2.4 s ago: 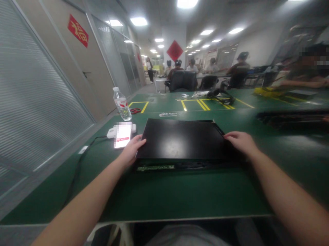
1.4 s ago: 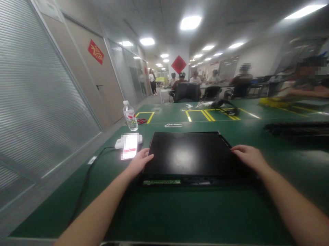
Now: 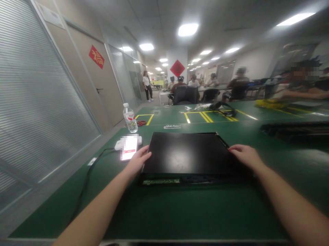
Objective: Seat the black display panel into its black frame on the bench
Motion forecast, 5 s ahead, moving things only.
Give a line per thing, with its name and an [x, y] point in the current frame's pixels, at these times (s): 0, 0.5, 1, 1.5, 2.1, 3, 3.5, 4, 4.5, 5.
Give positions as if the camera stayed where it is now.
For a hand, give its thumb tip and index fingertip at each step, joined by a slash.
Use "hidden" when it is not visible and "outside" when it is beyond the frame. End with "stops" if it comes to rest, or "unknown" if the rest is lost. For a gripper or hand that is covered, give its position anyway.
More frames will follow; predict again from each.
left hand: [153, 152]/[152, 146] [153, 158]/[153, 153] [153, 159]/[153, 155] [153, 159]/[153, 155] [152, 158]/[152, 154] [151, 159]/[151, 150] [149, 158]/[150, 156] [148, 158]/[153, 154] [149, 153]/[149, 147] [149, 153]/[147, 147]

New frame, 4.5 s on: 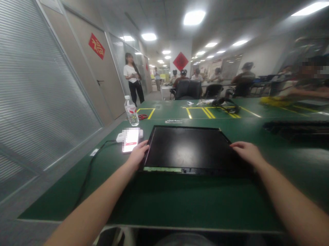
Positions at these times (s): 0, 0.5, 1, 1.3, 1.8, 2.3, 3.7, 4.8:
black display panel: [190, 148] [189, 147] [190, 146] [190, 147] [190, 147] [190, 146] [192, 140] [243, 130]
left hand: [150, 146]/[150, 141] [150, 146]/[148, 140] [150, 146]/[148, 140] [155, 149]/[150, 140] [153, 145]/[156, 138] [154, 144]/[155, 138] [147, 143]/[149, 133] [150, 157]/[157, 150]
right hand: [234, 148]/[230, 148] [234, 148]/[230, 148] [233, 148]/[229, 148] [233, 148]/[230, 148] [233, 148]/[229, 148] [233, 148]/[229, 149] [238, 138]/[234, 136] [262, 138]/[270, 139]

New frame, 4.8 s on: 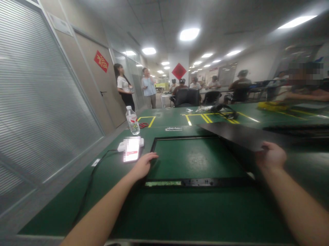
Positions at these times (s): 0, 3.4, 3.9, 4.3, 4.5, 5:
black display panel: [242, 135] hidden [229, 129] [203, 143] [197, 149] [188, 149]
left hand: [151, 165]/[158, 158] [148, 165]/[158, 160] [150, 156]/[155, 150] [147, 148]/[154, 148] [152, 153]/[155, 149] [147, 150]/[147, 143]

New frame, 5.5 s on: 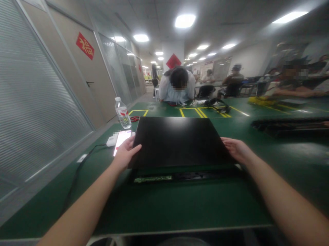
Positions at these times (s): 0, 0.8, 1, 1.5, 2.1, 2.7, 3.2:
left hand: [144, 145]/[139, 137] [147, 151]/[140, 141] [149, 153]/[142, 143] [150, 153]/[146, 141] stops

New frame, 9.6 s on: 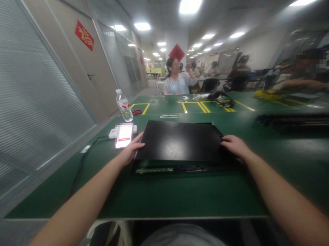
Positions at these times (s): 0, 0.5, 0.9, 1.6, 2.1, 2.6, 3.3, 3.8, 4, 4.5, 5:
left hand: [145, 144]/[148, 132] [149, 145]/[147, 136] [149, 144]/[148, 137] [149, 145]/[148, 138] [149, 147]/[148, 141] stops
right hand: [221, 143]/[219, 142] [222, 143]/[220, 141] [222, 143]/[220, 141] [222, 143]/[220, 140] [221, 143]/[219, 140] [222, 143]/[221, 140] [227, 146]/[220, 139] [227, 146]/[220, 139] [228, 147]/[220, 139] [226, 146]/[220, 140] [225, 146]/[219, 140]

